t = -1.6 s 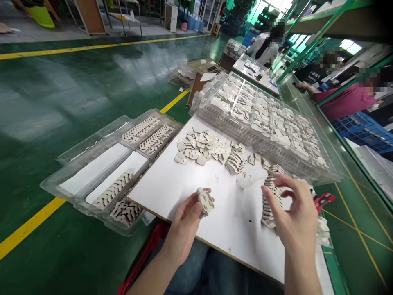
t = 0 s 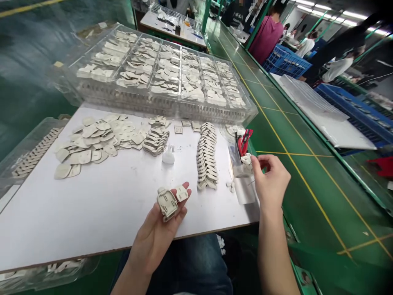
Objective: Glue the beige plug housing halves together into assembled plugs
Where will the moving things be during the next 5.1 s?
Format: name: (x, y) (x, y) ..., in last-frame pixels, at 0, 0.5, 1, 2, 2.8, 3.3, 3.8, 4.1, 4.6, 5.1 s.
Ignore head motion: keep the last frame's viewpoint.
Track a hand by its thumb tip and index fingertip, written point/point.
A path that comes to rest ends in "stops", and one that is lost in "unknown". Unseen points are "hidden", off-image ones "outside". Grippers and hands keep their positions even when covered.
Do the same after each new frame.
beige housing body with knob: (168, 204) (164, 205) (163, 206) (160, 205) (176, 239) (174, 235) (177, 215) (179, 215) (185, 217) (183, 205)
flat rounded beige cover plate: (182, 193) (179, 196) (178, 197) (178, 196) (191, 217) (204, 221) (184, 217) (184, 217) (185, 220) (183, 207)
thin metal applicator rod: (261, 162) (249, 177) (210, 182) (264, 175) (256, 165) stops
left hand: (160, 198)/(173, 191) (156, 198)/(172, 193) (156, 198)/(173, 195) (153, 198)/(169, 192) (163, 241)/(187, 230) (167, 234)/(186, 219) (177, 221)/(185, 204) (179, 220)/(189, 206) (182, 224)/(185, 232) (180, 209)/(183, 219)
right hand: (253, 156)/(257, 162) (281, 165)/(277, 177) (220, 166)/(216, 177) (299, 173)/(288, 183) (199, 208)/(194, 222) (209, 221)/(191, 218) (185, 226)/(183, 209) (186, 224)/(185, 209) (190, 221)/(186, 210) (185, 210)/(184, 207)

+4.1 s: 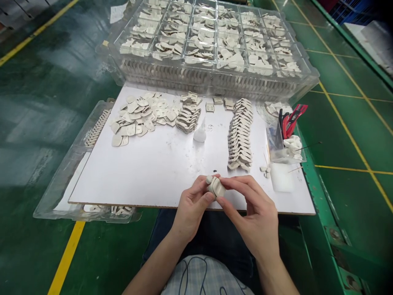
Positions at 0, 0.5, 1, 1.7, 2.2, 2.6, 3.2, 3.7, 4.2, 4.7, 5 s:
beige housing body with knob: (213, 186) (217, 189) (214, 179) (215, 177) (215, 178) (215, 177) (216, 178) (216, 178) (214, 175) (215, 178) (215, 179)
flat rounded beige cover plate: (217, 188) (218, 192) (214, 181) (214, 178) (215, 179) (215, 179) (216, 180) (216, 180) (214, 177) (215, 180) (215, 181)
left hand: (214, 190)/(222, 180) (215, 194)/(217, 203) (213, 182)/(214, 191) (211, 178)/(215, 186) stops
right hand: (219, 196)/(220, 181) (223, 194)/(219, 183) (216, 184)/(215, 181) stops

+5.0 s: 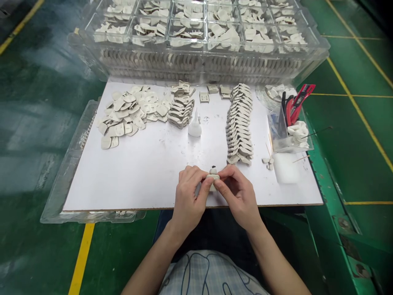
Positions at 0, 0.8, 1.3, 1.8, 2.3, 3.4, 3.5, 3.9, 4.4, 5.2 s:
beige housing body with knob: (213, 177) (216, 178) (214, 181) (218, 195) (203, 199) (170, 170) (170, 169) (173, 169) (170, 169) (201, 201)
flat rounded beige cover plate: (213, 179) (216, 179) (214, 184) (220, 198) (205, 201) (171, 170) (172, 170) (174, 170) (172, 171) (201, 202)
square slotted beige housing half: hidden hidden hidden hidden hidden hidden hidden (180, 89) (201, 76) (221, 193)
left hand: (210, 176)/(213, 186) (212, 181)/(218, 185) (208, 179)/(215, 186) (212, 200)/(218, 199) (207, 219)/(207, 198) (162, 172)/(183, 165) (164, 173)/(183, 165) (167, 174)/(186, 165) (165, 173)/(182, 163) (197, 209)/(217, 197)
right hand: (216, 180)/(218, 183) (220, 179)/(221, 179) (217, 188)/(218, 178) (221, 207)/(221, 202) (219, 200)/(208, 193) (181, 93)/(175, 93) (174, 93)/(171, 93) (179, 91)/(177, 90) (203, 79)/(202, 60) (224, 182)/(215, 189)

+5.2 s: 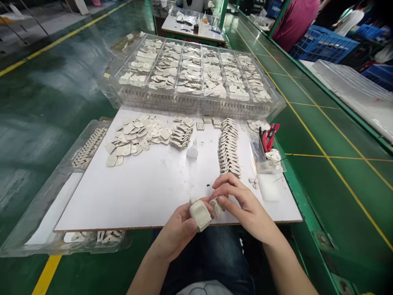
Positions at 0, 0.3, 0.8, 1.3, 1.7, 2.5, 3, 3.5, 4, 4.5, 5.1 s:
small white glue bottle: (192, 152) (192, 152) (229, 148) (231, 167) (228, 168) (231, 167) (223, 140) (199, 147) stops
beige housing body with knob: (200, 214) (180, 206) (177, 193) (179, 192) (179, 192) (178, 192) (177, 193) (175, 193) (197, 197) (199, 195) (200, 196)
flat rounded beige cover plate: (200, 215) (180, 204) (175, 190) (177, 188) (177, 188) (177, 189) (175, 189) (173, 190) (195, 191) (198, 188) (199, 189)
thin metal applicator rod: (284, 159) (284, 159) (284, 159) (284, 159) (284, 159) (284, 159) (284, 159) (284, 159) (284, 159) (298, 175) (225, 190)
square slotted beige housing half: (216, 206) (200, 195) (193, 185) (194, 185) (193, 185) (193, 185) (192, 185) (189, 185) (214, 190) stops
left hand: (198, 219)/(213, 211) (171, 210)/(193, 203) (168, 188)/(184, 184) (169, 187)/(186, 185) (170, 188)/(187, 185) (170, 188)/(186, 185) (168, 189)/(184, 184) (167, 189)/(183, 184) (189, 187)/(201, 187) (191, 187)/(204, 186) (192, 188)/(204, 187)
right hand: (219, 197)/(211, 203) (197, 161)/(202, 151) (227, 145)/(230, 151) (224, 156)/(233, 174) (221, 155)/(230, 175) (227, 154)/(232, 173) (221, 141)/(216, 144) (201, 151)/(201, 139) (287, 156)/(292, 156) (277, 154)/(267, 162) (244, 176)/(239, 188)

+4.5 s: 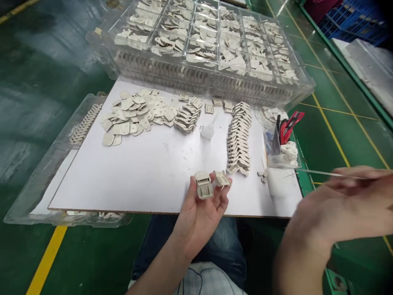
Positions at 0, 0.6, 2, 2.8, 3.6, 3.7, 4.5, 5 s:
beige housing body with knob: (203, 184) (204, 185) (214, 199) (207, 190) (210, 190) (210, 190) (222, 182) (222, 181)
flat rounded beige cover plate: (202, 177) (203, 177) (214, 193) (208, 190) (211, 189) (211, 189) (221, 183) (220, 182)
thin metal applicator rod: (329, 174) (237, 183) (310, 156) stops
square slotted beige housing half: (221, 179) (222, 180) (238, 191) (225, 198) (223, 196) (223, 196) (221, 201) (222, 200)
left hand: (195, 175)/(209, 175) (195, 176)/(209, 176) (200, 188)/(224, 191) (210, 194)/(213, 182) (221, 200)/(213, 181) (221, 199)/(213, 182) (214, 195)/(224, 195) (213, 198)/(224, 198)
right hand: (305, 146)/(287, 154) (264, 169)/(253, 182) (286, 177)/(276, 179) (226, 209)/(231, 191) (222, 205)/(225, 190) (222, 205)/(225, 189) (222, 199)/(222, 185) (223, 199)/(219, 189)

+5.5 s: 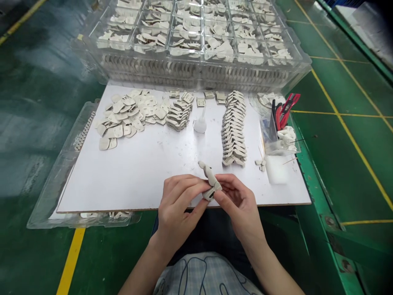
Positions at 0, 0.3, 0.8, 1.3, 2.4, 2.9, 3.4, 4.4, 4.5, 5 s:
beige housing body with knob: (210, 176) (208, 182) (214, 179) (213, 187) (214, 183) (206, 196) (141, 211) (99, 181) stops
flat rounded beige cover plate: (209, 178) (207, 184) (212, 180) (211, 187) (212, 184) (205, 197) (141, 214) (99, 182) stops
square slotted beige housing half: (210, 193) (210, 200) (212, 197) (211, 206) (212, 203) (194, 207) (140, 228) (87, 192) stops
beige housing piece: hidden hidden hidden hidden hidden hidden hidden (166, 118) (171, 118) (196, 194)
left hand: (206, 191)/(213, 189) (203, 195)/(212, 196) (206, 193)/(214, 193) (209, 196)/(215, 200) (205, 195)/(213, 199) (174, 212)/(178, 193) (112, 228)/(116, 199) (162, 126)/(168, 123) (167, 121)/(173, 122) (193, 191)/(198, 185)
right hand: (212, 191)/(211, 180) (209, 200)/(211, 185) (215, 195)/(211, 183) (214, 203)/(212, 190) (214, 202)/(211, 190) (197, 211)/(194, 193) unknown

